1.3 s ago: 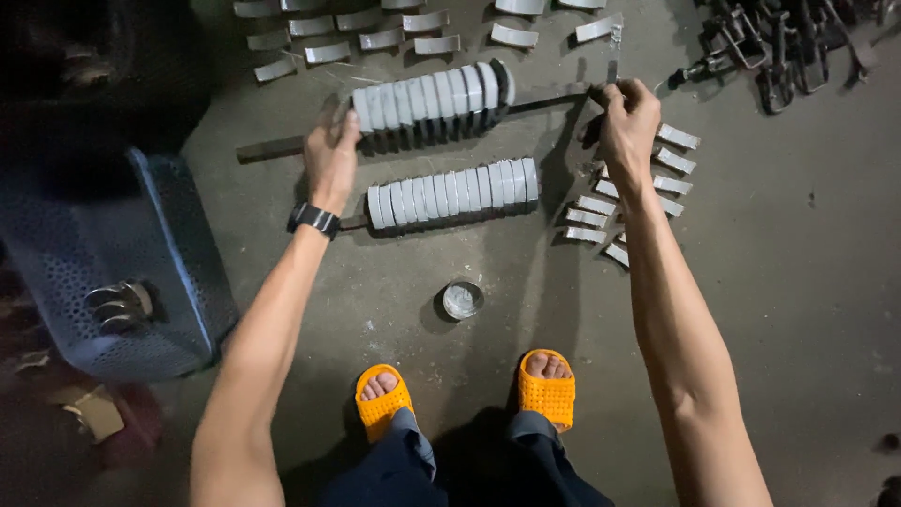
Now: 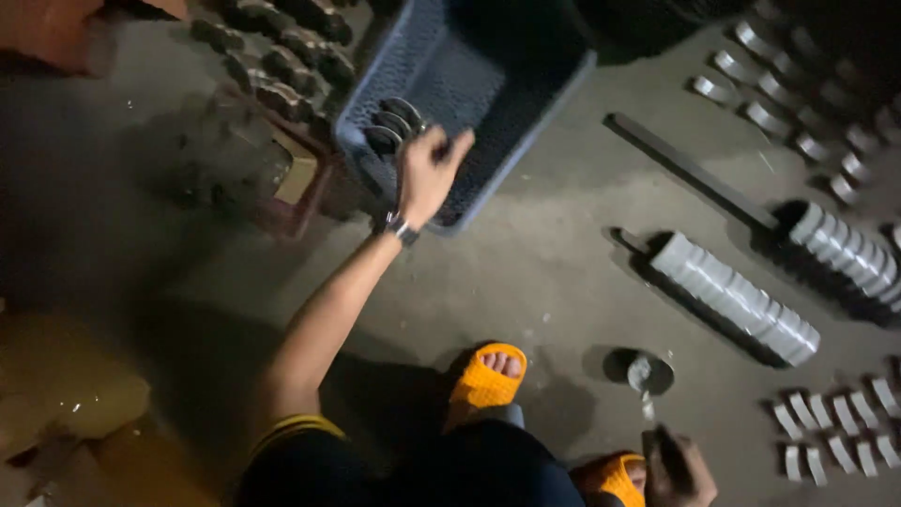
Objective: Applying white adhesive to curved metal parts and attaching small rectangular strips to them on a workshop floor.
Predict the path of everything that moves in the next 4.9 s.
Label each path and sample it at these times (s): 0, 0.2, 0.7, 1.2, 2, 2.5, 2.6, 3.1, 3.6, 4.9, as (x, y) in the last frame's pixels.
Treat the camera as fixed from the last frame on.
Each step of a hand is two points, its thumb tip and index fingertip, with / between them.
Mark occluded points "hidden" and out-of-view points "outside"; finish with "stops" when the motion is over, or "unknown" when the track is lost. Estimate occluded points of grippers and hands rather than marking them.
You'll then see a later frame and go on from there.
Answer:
thin metal adhesive spatula: (650, 427) (635, 413) (678, 400) outside outside outside outside outside outside (836, 506)
curved metal brake shoe: hidden (462, 52) (482, 51) (755, 412) (789, 465) (802, 484) (799, 483) (788, 465) (793, 472) (748, 455)
left hand: (477, 141)/(453, 161) (481, 48)/(468, 46) (477, 41)/(479, 51) (727, 460)/(726, 431) outside/(766, 487) outside/(780, 500) outside/(777, 500) outside/(758, 480) outside/(770, 483) (713, 488)/(728, 467)
right hand: (653, 435)/(658, 435) (631, 442)/(637, 419) (680, 407)/(691, 406) outside outside outside outside outside outside outside

